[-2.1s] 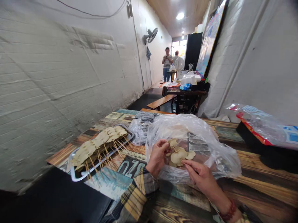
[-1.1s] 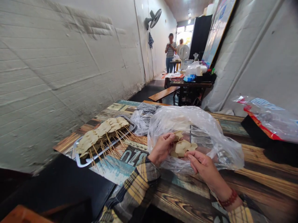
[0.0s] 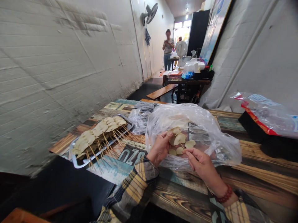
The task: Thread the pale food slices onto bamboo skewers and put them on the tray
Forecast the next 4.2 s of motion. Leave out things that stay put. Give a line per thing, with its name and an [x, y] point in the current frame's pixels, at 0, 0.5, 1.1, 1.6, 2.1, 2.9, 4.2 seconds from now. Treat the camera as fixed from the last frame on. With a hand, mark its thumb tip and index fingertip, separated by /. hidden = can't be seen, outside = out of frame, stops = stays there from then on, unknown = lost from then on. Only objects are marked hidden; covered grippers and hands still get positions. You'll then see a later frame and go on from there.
bamboo skewer with pale slices: [180, 140] [179, 141] [183, 144] [196, 135] [197, 136] [197, 137] [188, 142]
pale food slice: [176, 131] [174, 132] [179, 136] [192, 129] [194, 128] [194, 128] [185, 135]
pale food slice: hidden hidden hidden hidden [168, 138] [166, 132] [169, 134]
left hand: [175, 133]/[178, 134] [175, 132]/[177, 136] [181, 137]/[184, 140] [175, 137]/[176, 135] [166, 131]/[168, 129] [169, 137]/[170, 136] [170, 136]/[167, 133]
right hand: [186, 152]/[182, 154] [183, 152]/[181, 156] [186, 150]/[184, 155] [199, 143]/[195, 146] [201, 143]/[196, 145] [200, 142]/[195, 145] [195, 150]/[190, 153]

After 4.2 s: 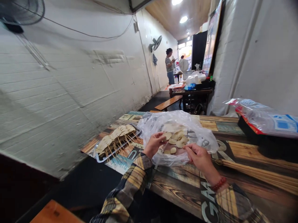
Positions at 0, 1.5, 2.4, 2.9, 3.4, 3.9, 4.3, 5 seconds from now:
bamboo skewer with pale slices: [180, 141] [176, 148] [176, 147] [176, 147] stops
pale food slice: [178, 135] [171, 142] [172, 141] [171, 141] [171, 142] [170, 141] [170, 141] hidden
right hand: [185, 146]/[183, 151] [180, 155]/[180, 159] [180, 154]/[179, 159] [181, 155]/[180, 159] [181, 156]/[181, 159] [181, 155]/[180, 159] stops

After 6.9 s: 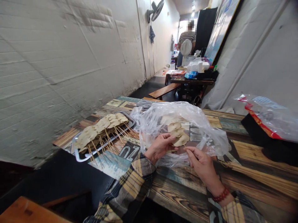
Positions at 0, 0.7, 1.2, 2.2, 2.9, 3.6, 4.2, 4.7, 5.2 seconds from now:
bamboo skewer with pale slices: [179, 136] [179, 135] [181, 134] [175, 140] [176, 141] [181, 139] [194, 133] [191, 134] [182, 141]
pale food slice: [174, 127] [174, 127] [177, 126] [169, 131] [171, 132] [176, 130] [190, 124] [187, 125] [176, 133]
pale food slice: hidden hidden hidden hidden hidden hidden [174, 136] [174, 136] [166, 128]
left hand: [176, 137]/[179, 138] [177, 136]/[180, 139] [180, 141]/[178, 141] [173, 132]/[175, 131] [175, 133]/[177, 134] [172, 130]/[174, 131] [169, 134]/[172, 130] [171, 137]/[172, 136] [166, 128]/[165, 127]
right hand: [187, 151]/[182, 151] [186, 150]/[182, 151] [187, 149]/[184, 150] [181, 154]/[178, 156] [181, 153]/[179, 158] [186, 150]/[184, 155] [198, 144]/[195, 147] [196, 145]/[192, 148] [189, 151]/[187, 156]

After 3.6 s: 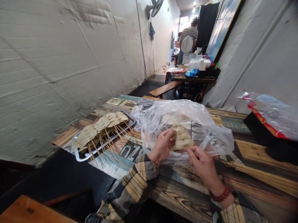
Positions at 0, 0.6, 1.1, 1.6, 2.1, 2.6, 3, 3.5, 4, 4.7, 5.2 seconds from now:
bamboo skewer with pale slices: [183, 138] [196, 132] [193, 133] [184, 140] [179, 145] stops
pale food slice: [178, 129] [192, 123] [189, 124] [178, 132] [173, 137] stops
pale food slice: hidden [175, 135] [176, 135] [167, 127] [165, 125] [165, 126] [166, 126] [167, 126] stops
left hand: [174, 130]/[176, 130] [170, 133]/[173, 129] [172, 136]/[173, 135] [167, 127]/[166, 126] [165, 127]/[163, 125] [165, 126]/[164, 125] [167, 127]/[166, 125] [169, 128]/[168, 127] [168, 129]/[165, 127] [166, 128]/[164, 128] [167, 129]/[165, 130]
right hand: [188, 149]/[186, 154] [200, 144]/[197, 147] [198, 144]/[194, 147] [191, 151]/[188, 155] [187, 155]/[185, 159] [187, 155]/[186, 160] [187, 155]/[186, 161] [188, 154]/[186, 160] [188, 154]/[186, 159] [189, 155]/[186, 157] [190, 155]/[187, 156]

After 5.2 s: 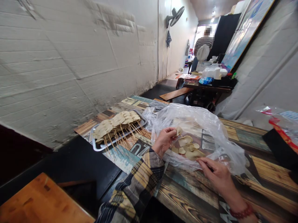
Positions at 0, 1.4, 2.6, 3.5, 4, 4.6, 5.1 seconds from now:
bamboo skewer with pale slices: [190, 149] [191, 149] [190, 148] [188, 147] [188, 144] [187, 141] [189, 139]
left hand: [179, 132]/[176, 133] [179, 131]/[177, 133] [183, 131]/[182, 133] [181, 129]/[183, 134] [177, 125]/[183, 130] [179, 127]/[183, 131] unknown
right hand: [201, 162]/[196, 163] [199, 161]/[196, 163] [197, 159]/[193, 163] [194, 160]/[191, 164] [195, 158]/[192, 162] stops

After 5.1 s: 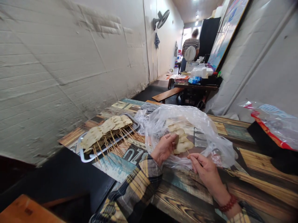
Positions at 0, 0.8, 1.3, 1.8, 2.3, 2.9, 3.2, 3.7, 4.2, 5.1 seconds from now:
bamboo skewer with pale slices: [181, 140] [179, 141] [177, 143] [177, 144] [179, 141] [192, 136] [197, 135] [197, 135] [197, 135] [196, 137]
pale food slice: [174, 128] [171, 129] [170, 129] [169, 131] [175, 129] [189, 124] [193, 122] [193, 122] [193, 123] [190, 124]
small pale food slice: hidden hidden hidden hidden hidden [178, 149] [178, 149] [179, 149] [176, 142] [169, 134]
right hand: [190, 156]/[186, 159] [185, 157]/[183, 160] [184, 158]/[181, 161] [184, 159]/[182, 162] [186, 155]/[184, 158] [198, 150]/[195, 153] [203, 150]/[198, 152] [202, 149]/[199, 151] [202, 148]/[199, 152] [202, 150]/[200, 153]

